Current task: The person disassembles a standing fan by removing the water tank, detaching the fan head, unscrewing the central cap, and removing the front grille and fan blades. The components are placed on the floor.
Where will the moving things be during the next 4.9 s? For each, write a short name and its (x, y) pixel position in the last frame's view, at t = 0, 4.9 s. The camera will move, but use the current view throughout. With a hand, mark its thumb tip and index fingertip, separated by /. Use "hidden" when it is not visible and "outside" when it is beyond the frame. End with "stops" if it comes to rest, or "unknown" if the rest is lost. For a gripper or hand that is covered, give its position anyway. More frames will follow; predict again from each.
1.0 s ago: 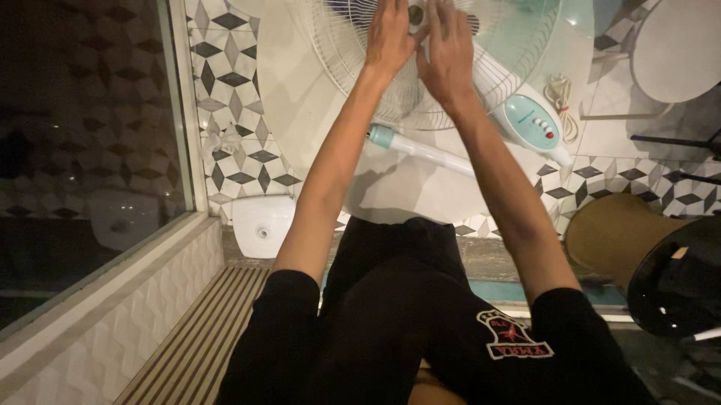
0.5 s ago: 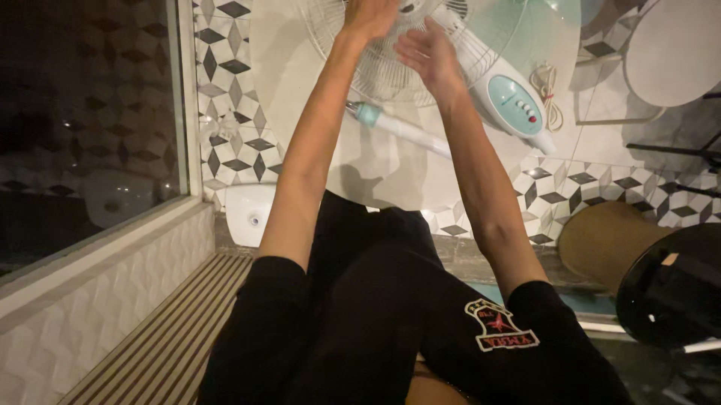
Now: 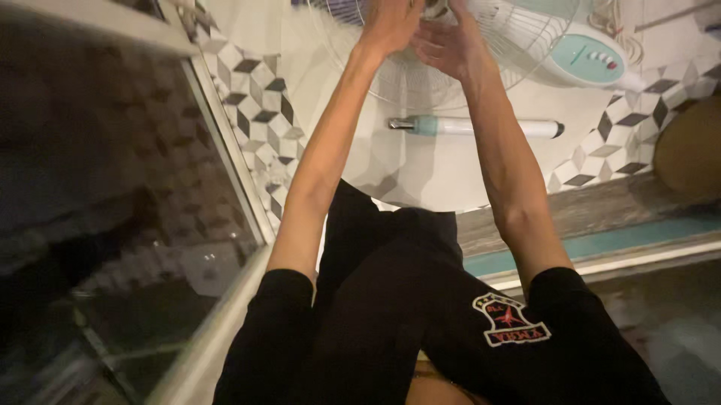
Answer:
right hand: (454, 0)/(419, 27) outside/(445, 13)

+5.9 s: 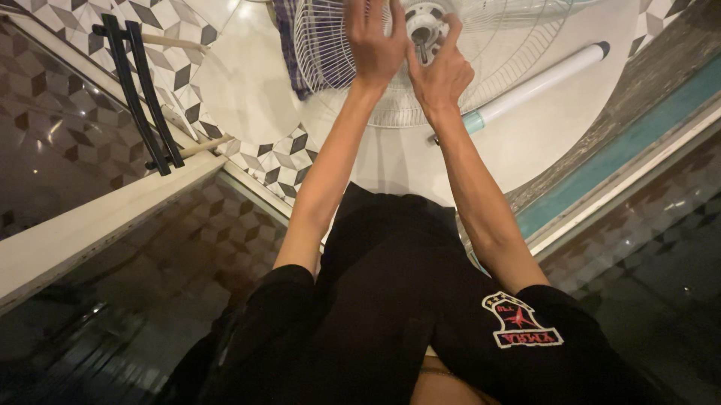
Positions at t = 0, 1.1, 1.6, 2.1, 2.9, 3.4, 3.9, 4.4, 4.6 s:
left hand: (394, 5)/outside (420, 20)/(395, 42) (397, 21)/(378, 50) (404, 23)/(391, 48) (402, 30)/(391, 41) (400, 28)/(391, 41) (397, 25)/(388, 35) stops
right hand: (407, 42)/(448, 17) (409, 47)/(436, 24) (410, 39)/(424, 20) (405, 29)/(429, 19) (400, 35)/(438, 18) (402, 39)/(435, 23) (400, 41)/(437, 25) (403, 30)/(441, 20) (403, 28)/(437, 23)

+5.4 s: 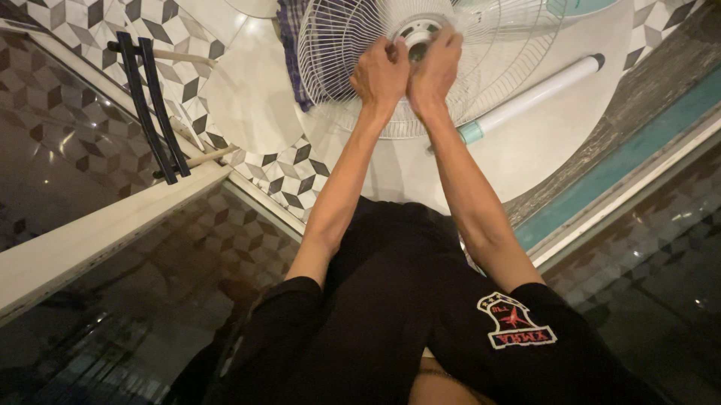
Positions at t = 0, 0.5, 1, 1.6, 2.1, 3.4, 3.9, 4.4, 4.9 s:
white wire fan grille: (424, 48) (423, 46) (423, 49) (424, 49) (424, 48) (415, 112) (413, 118) (409, 126) (411, 144)
white plastic ring nut: (419, 48) (421, 47) (421, 49) (423, 47) (422, 51) (371, 182) stops
white fan pole with teal collar: (520, 101) (520, 101) (520, 101) (520, 101) (520, 101) (552, 125) (550, 115) (544, 121) (572, 130)
left hand: (400, 40)/(393, 53) (397, 35)/(390, 48) (394, 36)/(388, 49) (403, 39)/(395, 48) (403, 39)/(396, 47) (350, 119)/(296, 101) (323, 134)/(336, 141) (318, 143)/(333, 152) (336, 188)/(351, 188)
right hand: (407, 46)/(436, 34) (407, 44)/(436, 36) (405, 47)/(435, 36) (411, 42)/(438, 42) (406, 48)/(439, 44) (523, 136)/(573, 131) (519, 127)/(554, 119) (522, 129)/(554, 114) (553, 140)/(578, 116)

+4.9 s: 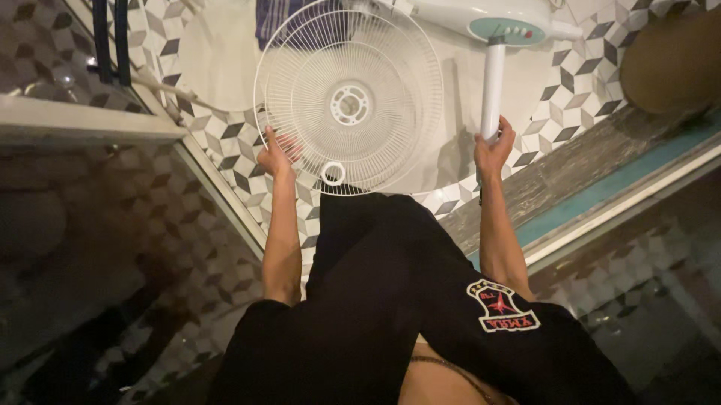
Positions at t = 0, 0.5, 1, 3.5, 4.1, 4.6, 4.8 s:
white wire fan grille: (349, 101) (345, 116) (352, 123) (392, 120) stops
white plastic ring nut: (332, 173) (332, 173) (332, 173) (332, 173) (332, 173) (418, 188) (418, 187)
white fan pole with teal collar: (490, 118) (466, 109) (455, 104) (293, 52) (298, 15) (302, 18) (301, 21)
left hand: (267, 126)/(285, 138) (270, 142)/(290, 151) (277, 154)/(299, 164) (303, 81)/(282, 73) (303, 66)/(285, 62) (301, 82)/(283, 64) (299, 86)/(279, 64)
right hand: (477, 134)/(499, 114) (459, 130)/(477, 107) (450, 130)/(465, 105) (325, 29)/(311, 18) (391, 179)/(400, 147) (407, 180)/(403, 168) (416, 178)/(407, 170)

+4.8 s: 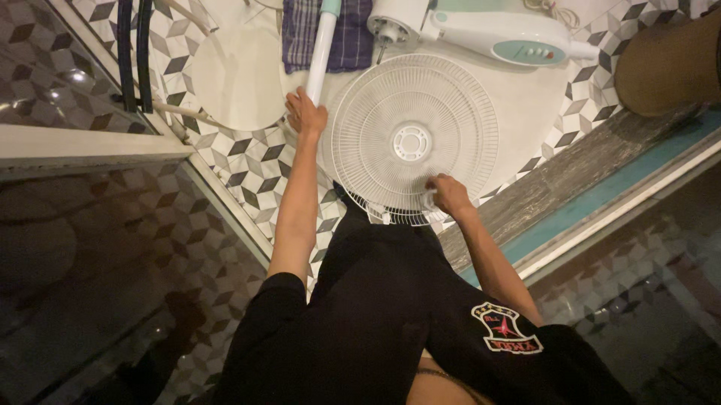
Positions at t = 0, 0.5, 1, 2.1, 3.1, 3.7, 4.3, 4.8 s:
white wire fan grille: (413, 141) (413, 141) (413, 141) (413, 141) (413, 141) (418, 139) (426, 142) (433, 141)
white plastic ring nut: (431, 199) (426, 156) (366, 120) (343, 47) (351, 41) stops
white fan pole with teal collar: (322, 45) (318, 67) stops
left hand: (319, 107)/(300, 87) (351, 115)/(324, 98) (362, 124)/(359, 115) (340, 53)/(331, 49) (350, 114)/(332, 93) (345, 171)/(327, 141) (365, 186)/(361, 180) (393, 200)/(381, 192)
right hand: (438, 194)/(429, 187) (434, 150)/(432, 141) (372, 111)/(369, 101) (401, 161)/(418, 120) (412, 154)/(421, 121) (489, 127)/(505, 105) (502, 106)/(500, 96) (497, 101)/(496, 87)

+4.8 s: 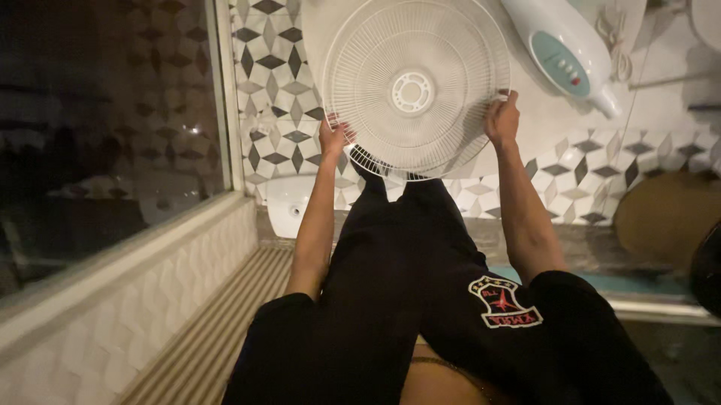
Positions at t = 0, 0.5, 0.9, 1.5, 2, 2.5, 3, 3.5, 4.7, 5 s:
white wire fan grille: (415, 90) (415, 88) (386, 105) (293, 187) (273, 234) (259, 235) (243, 246) (255, 262) (264, 269) (259, 272)
left hand: (343, 118)/(338, 104) (334, 121)/(326, 112) (312, 151)/(316, 161) (273, 243)/(268, 245) (255, 219)/(258, 215) (261, 214)/(248, 228) (277, 239)/(262, 248) (294, 256)/(278, 261) (289, 265)/(277, 264) (286, 268)/(285, 270)
right hand: (495, 96)/(504, 82) (502, 53)/(497, 37) (467, 46)/(461, 34) (314, 109)/(308, 110) (276, 197)/(263, 194) (285, 224)/(263, 216) (247, 237)/(235, 228) (258, 268)/(237, 254) (263, 272)/(248, 268) (266, 278)/(245, 274)

